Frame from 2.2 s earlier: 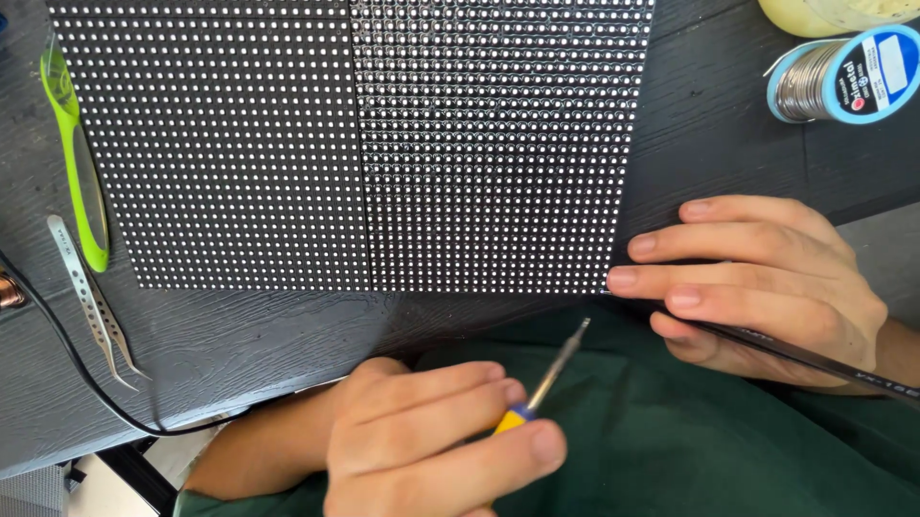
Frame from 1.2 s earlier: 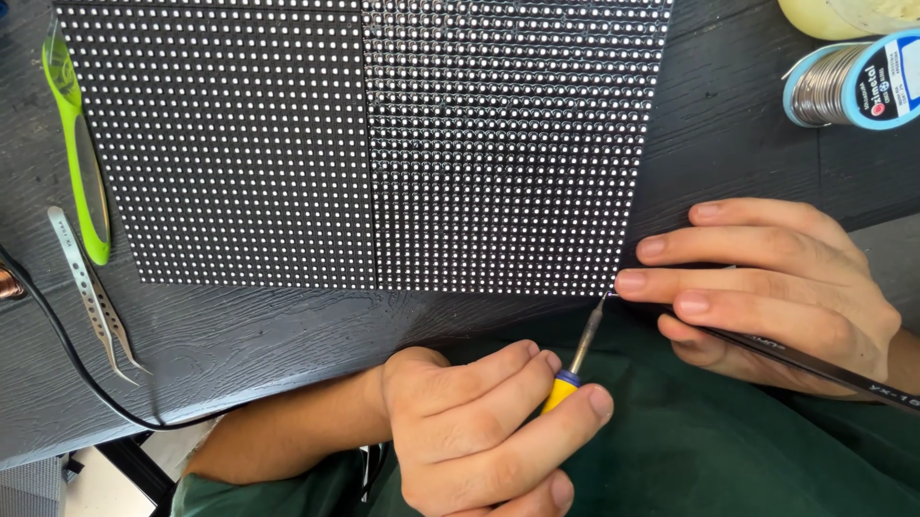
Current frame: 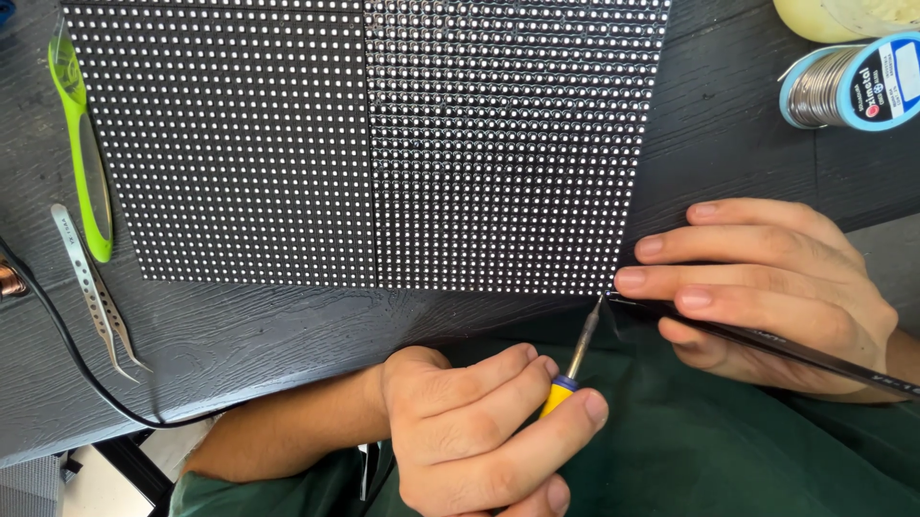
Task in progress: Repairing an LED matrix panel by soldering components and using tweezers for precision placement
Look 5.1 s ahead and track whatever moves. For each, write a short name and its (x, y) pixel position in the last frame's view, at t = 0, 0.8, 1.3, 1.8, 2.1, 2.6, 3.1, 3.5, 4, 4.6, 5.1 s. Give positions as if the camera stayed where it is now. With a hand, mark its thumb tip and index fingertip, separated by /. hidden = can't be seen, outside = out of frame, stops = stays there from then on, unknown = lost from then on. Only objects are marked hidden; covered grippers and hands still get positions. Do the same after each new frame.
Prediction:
yellow and blue soldering iron: (559, 395) (560, 392) (563, 392) (561, 393) (560, 393) (555, 400) (548, 412) (552, 418) (552, 422) (547, 432) (556, 496)
black tweezers: (785, 346) (780, 350) (783, 349) (782, 349) (781, 349) (780, 351) (782, 350) (799, 350) (801, 355) (802, 361) (880, 354)
left hand: (548, 491)/(581, 412) (555, 482)/(582, 415) (556, 481)/(583, 414) (555, 485)/(581, 416) (553, 483)/(581, 418) (547, 495)/(577, 421) outside/(571, 430) outside/(567, 438) (526, 507)/(566, 440) outside/(529, 485) outside
right hand: (664, 329)/(679, 299) (659, 324)/(677, 299) (661, 325)/(673, 300) (662, 324)/(673, 299) (663, 326)/(673, 300) (661, 327)/(675, 303) (663, 329)/(674, 300) (675, 327)/(694, 299) (675, 328)/(695, 304) (673, 329)/(693, 307) (774, 341)/(795, 297)

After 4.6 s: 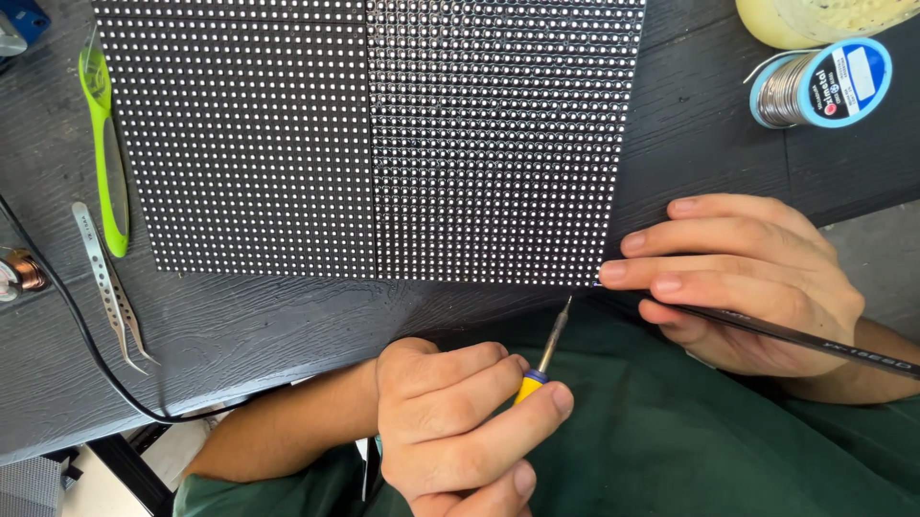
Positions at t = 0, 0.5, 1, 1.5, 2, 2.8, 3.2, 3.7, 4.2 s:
yellow and blue soldering iron: (529, 388) (527, 419) (582, 467) hidden hidden hidden hidden hidden hidden
black tweezers: (766, 329) (837, 321) (909, 355) (840, 345) (821, 358) (779, 430) outside (613, 357) (609, 340)
left hand: (506, 494)/(517, 451) outside/(491, 483) outside/(514, 474) unknown
right hand: (651, 306)/(668, 283) (743, 314)/(759, 271) (759, 339)/(779, 301) (753, 366)/(762, 325) (785, 382)/(765, 327) (745, 457)/(722, 399) (692, 504)/(678, 438) (689, 334)/(696, 293) (697, 300)/(693, 271)

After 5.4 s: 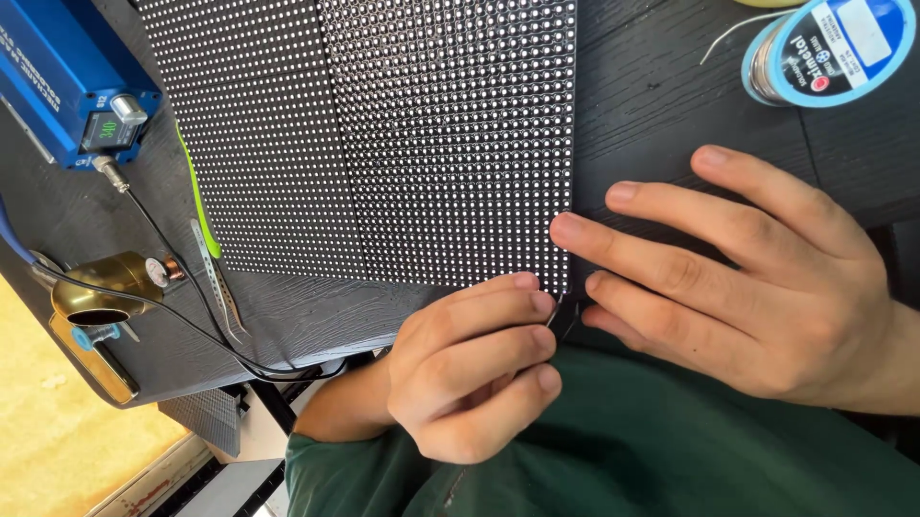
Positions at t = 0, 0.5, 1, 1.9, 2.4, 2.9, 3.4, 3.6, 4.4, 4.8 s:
black tweezers: (515, 371) (509, 380) (507, 380) (520, 385) (573, 376) (391, 465) (497, 425) (497, 427) (494, 423) (543, 468)
left hand: (541, 363)/(541, 375) (547, 348)/(546, 365) (547, 346)/(545, 366) (559, 349)/(558, 370) (559, 443)/(563, 446) (433, 445)/(451, 404) (536, 396)/(531, 406) (532, 396)/(534, 407) (524, 397)/(532, 402) (548, 465)/(561, 464)
right hand: (594, 311)/(590, 276) (595, 312)/(589, 273) (592, 315)/(585, 273) (594, 321)/(586, 275) (590, 355)/(577, 330) (545, 402)/(574, 341) (558, 384)/(608, 334) (562, 383)/(613, 336) (569, 384)/(607, 330) (612, 399)/(591, 359)

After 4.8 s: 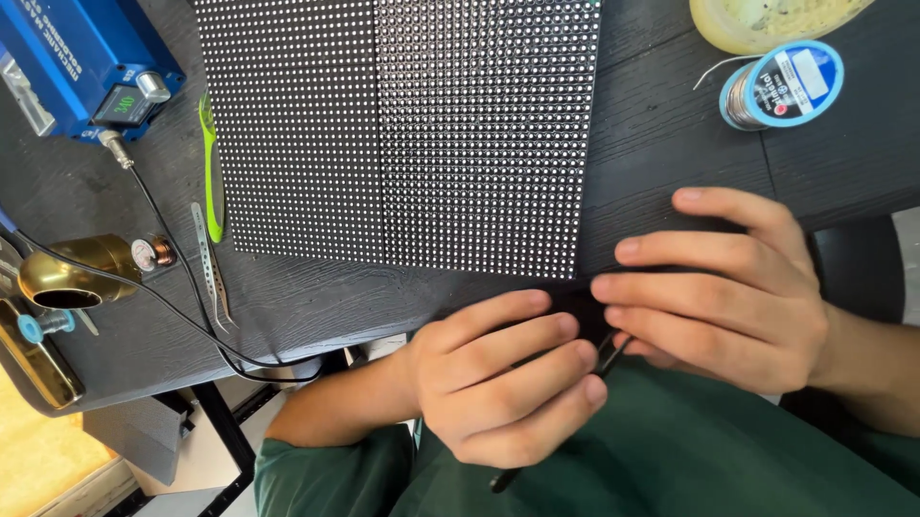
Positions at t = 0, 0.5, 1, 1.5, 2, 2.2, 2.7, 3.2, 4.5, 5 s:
black tweezers: (575, 395) (412, 336) (403, 308) (418, 361) (535, 415) (540, 412) (537, 408) (463, 430) (575, 338) (573, 346)
round yellowish flux tub: (773, 20) (773, 20) (773, 20) (633, 158) (556, 283) (555, 282) (555, 282) (773, 123) (763, 87) (763, 87)
left hand: (580, 391)/(591, 391) (416, 356)/(398, 322) (370, 349)/(344, 326) (344, 406)/(309, 405) (382, 462)/(407, 459) (378, 457)/(413, 449) (378, 454)/(418, 440) (366, 472)/(369, 455) (601, 309)/(575, 332) (591, 310)/(571, 330)
right hand: (631, 338)/(612, 308) (752, 169)/(861, 82) (811, 123)/outside (539, 267)/(643, 115) (446, 366)/(520, 347) (463, 346)/(502, 354) (439, 372)/(509, 353) (628, 224)/(724, 65) (635, 336)/(639, 291) (611, 341)/(620, 290)

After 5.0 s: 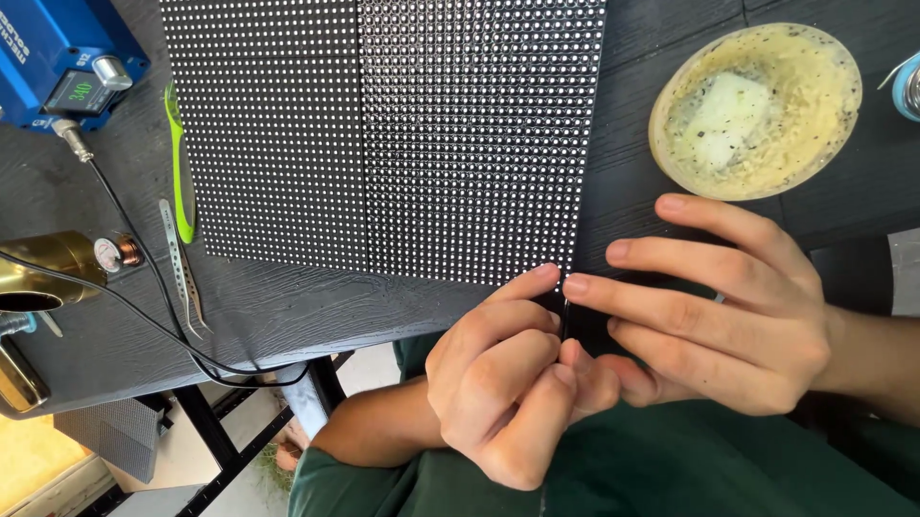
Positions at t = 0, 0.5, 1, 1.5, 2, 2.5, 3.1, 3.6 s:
yellow and blue soldering iron: hidden hidden hidden hidden hidden hidden (635, 479) (713, 443)
black tweezers: (558, 371) (530, 400) (389, 341) (382, 178) (399, 164) stops
left hand: (578, 353)/(556, 373) (536, 418)/(502, 437) (420, 351)/(396, 325) (353, 204)/(350, 213) (67, 307)/(31, 317) unknown
right hand: (598, 380)/(609, 321) (603, 366)/(630, 317) (622, 322)/(651, 312) (601, 338)/(623, 296) (588, 373)/(596, 326) (566, 468)/(587, 395) outside/(634, 501) outside/(726, 482)

